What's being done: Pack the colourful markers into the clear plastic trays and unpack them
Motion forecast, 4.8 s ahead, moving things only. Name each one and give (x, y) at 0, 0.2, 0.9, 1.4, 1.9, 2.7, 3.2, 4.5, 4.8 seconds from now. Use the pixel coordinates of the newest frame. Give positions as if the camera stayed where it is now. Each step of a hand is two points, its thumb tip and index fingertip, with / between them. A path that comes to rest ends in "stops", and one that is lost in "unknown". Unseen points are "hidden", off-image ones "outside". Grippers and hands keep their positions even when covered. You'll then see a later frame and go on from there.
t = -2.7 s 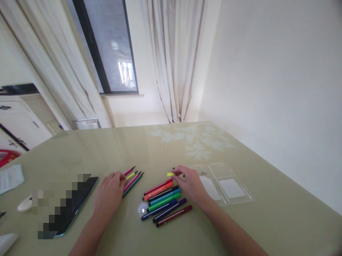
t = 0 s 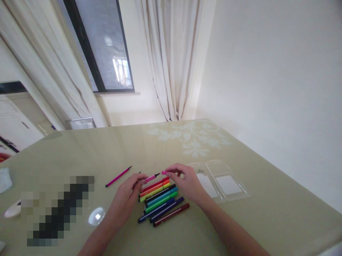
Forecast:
pink marker: (150, 178) (151, 179) (154, 183) (154, 202) stops
dark green marker: (128, 185) (128, 185) (128, 185) (128, 185) (135, 180) (152, 183) (152, 185) (155, 197) (155, 197)
magenta marker: (119, 176) (119, 176) (119, 176) (119, 176) (119, 176) (119, 176) (119, 176) (161, 181) (161, 181)
left hand: (145, 180)/(148, 180) (145, 181)/(149, 179) (149, 183)/(153, 183) (118, 174)/(118, 172) (135, 180)/(135, 180) (149, 184)/(150, 186) (152, 186)/(153, 187) stops
right hand: (166, 173)/(164, 173) (167, 173)/(164, 173) (164, 179)/(162, 180) (170, 175)/(168, 178) (172, 171)/(170, 171) (164, 179)/(160, 179) (165, 180)/(162, 181) (171, 177)/(168, 176) (170, 179)/(167, 179)

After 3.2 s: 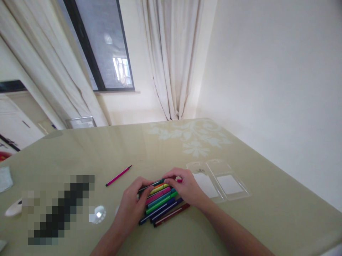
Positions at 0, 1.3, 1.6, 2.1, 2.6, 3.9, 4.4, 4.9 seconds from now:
dark green marker: (153, 185) (152, 203) stops
magenta marker: (119, 176) (161, 181) (162, 181) (160, 182) (140, 205) stops
red marker: (155, 186) (155, 186) (155, 186) (155, 186) (155, 186) (155, 186) (145, 179) (146, 179)
clear plastic hinged marker tray: (217, 181) (217, 181) (217, 181) (217, 181) (217, 181) (202, 187) (197, 194) (197, 194)
left hand: (153, 185)/(154, 186) (151, 183)/(153, 185) (153, 184)/(156, 186) (151, 180)/(154, 179) (154, 177)/(158, 171) (157, 200)/(157, 177) (133, 173)/(135, 174) (135, 172)/(137, 174)
right hand: (165, 180)/(162, 180) (172, 177)/(169, 176) (170, 178)/(167, 178) (167, 177)/(164, 176) (169, 178)/(163, 179) (185, 166)/(184, 167) (179, 172)/(180, 171) (179, 171)/(180, 169)

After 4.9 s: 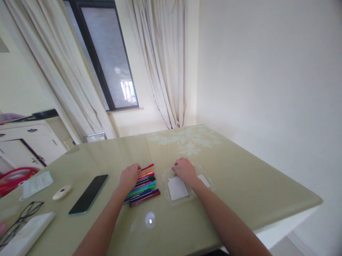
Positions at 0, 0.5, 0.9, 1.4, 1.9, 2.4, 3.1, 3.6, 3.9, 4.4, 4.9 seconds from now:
orange marker: (145, 174) (145, 174) (145, 174) (145, 174) (145, 174) (145, 174) (161, 173) (173, 186) (171, 193) (171, 200) (171, 200)
red marker: (146, 168) (164, 169) (169, 187) (169, 188) (168, 192) stops
left hand: (139, 169)/(141, 171) (165, 175)/(163, 174) (176, 204)/(172, 189) (175, 205)/(172, 193) (176, 206)/(173, 200) (133, 178)/(134, 178) (159, 181)/(158, 180) (177, 204)/(174, 196) (176, 203)/(175, 196) (148, 179)/(150, 176) (133, 180)/(134, 181)
right hand: (174, 167)/(175, 166) (170, 158)/(169, 159) (169, 170)/(168, 169) (169, 172)/(167, 170) (168, 177)/(167, 177) (168, 174)/(167, 173) (167, 161)/(167, 162) (172, 169)/(170, 168) (172, 175)/(170, 174) (173, 174)/(170, 171) (174, 170)/(171, 170)

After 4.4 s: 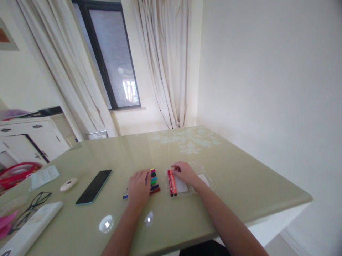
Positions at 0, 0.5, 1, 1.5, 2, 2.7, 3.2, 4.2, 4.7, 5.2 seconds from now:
yellow marker: (152, 171) (152, 171) (152, 171) (152, 171) (152, 171) (152, 171) (146, 174) (181, 181) (179, 179) (179, 180)
magenta marker: (144, 174) (144, 174) (162, 166) (175, 168) (178, 183) stops
left hand: (150, 174)/(151, 172) (135, 175)/(136, 176) (153, 172)/(153, 171) (170, 174)/(170, 172) (179, 196)/(178, 179) (174, 185)/(175, 178) (138, 175)/(140, 176) (178, 196)/(180, 179) (181, 195)/(184, 188) (142, 177)/(142, 178)
right hand: (173, 171)/(171, 168) (174, 167)/(171, 167) (169, 163)/(168, 162) (176, 156)/(178, 154) (172, 168)/(173, 168) (174, 169)/(174, 172) (174, 169)/(173, 171) (176, 165)/(176, 166) stops

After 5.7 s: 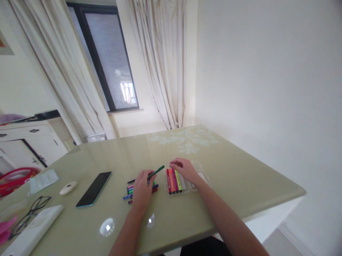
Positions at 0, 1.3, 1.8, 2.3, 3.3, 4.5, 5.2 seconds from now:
dark green marker: (155, 173) (181, 177) stops
black marker: (132, 181) (132, 181) (144, 176) (148, 177) (149, 178) (150, 178) (172, 165)
left hand: (153, 174)/(154, 174) (185, 192)/(187, 185) (137, 177)/(139, 179) (143, 177)/(144, 178) (146, 177)/(148, 180) (147, 177)/(149, 179) (175, 171)/(175, 166)
right hand: (170, 165)/(170, 165) (178, 168)/(177, 169) (178, 167)/(177, 168) (178, 167)/(177, 168) (178, 167)/(177, 169) (178, 167)/(177, 169) (176, 159)/(176, 160)

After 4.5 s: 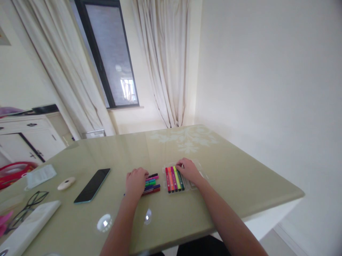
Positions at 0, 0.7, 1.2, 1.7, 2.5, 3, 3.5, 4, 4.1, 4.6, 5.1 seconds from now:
pink marker: (151, 179) (151, 179) (151, 179) (151, 179) (162, 177) (178, 172) (186, 162) (195, 171) (195, 172) (195, 176) (192, 177)
black marker: (151, 176) (175, 165) (184, 169) (186, 177) stops
left hand: (146, 175)/(149, 177) (175, 170)/(175, 165) (182, 180)/(180, 173) (186, 190)/(188, 184) (159, 176)/(161, 176) (170, 174)/(171, 170) (179, 179)/(179, 171) (184, 188)/(188, 184) stops
right hand: (177, 166)/(176, 168) (176, 158)/(176, 159) (180, 156)/(178, 156) (179, 167)/(178, 166) (180, 164)/(179, 166) (174, 171)/(171, 165) (186, 152)/(184, 150) (189, 160)/(186, 156) (188, 161)/(185, 157) (185, 164)/(182, 161) (185, 169)/(182, 168)

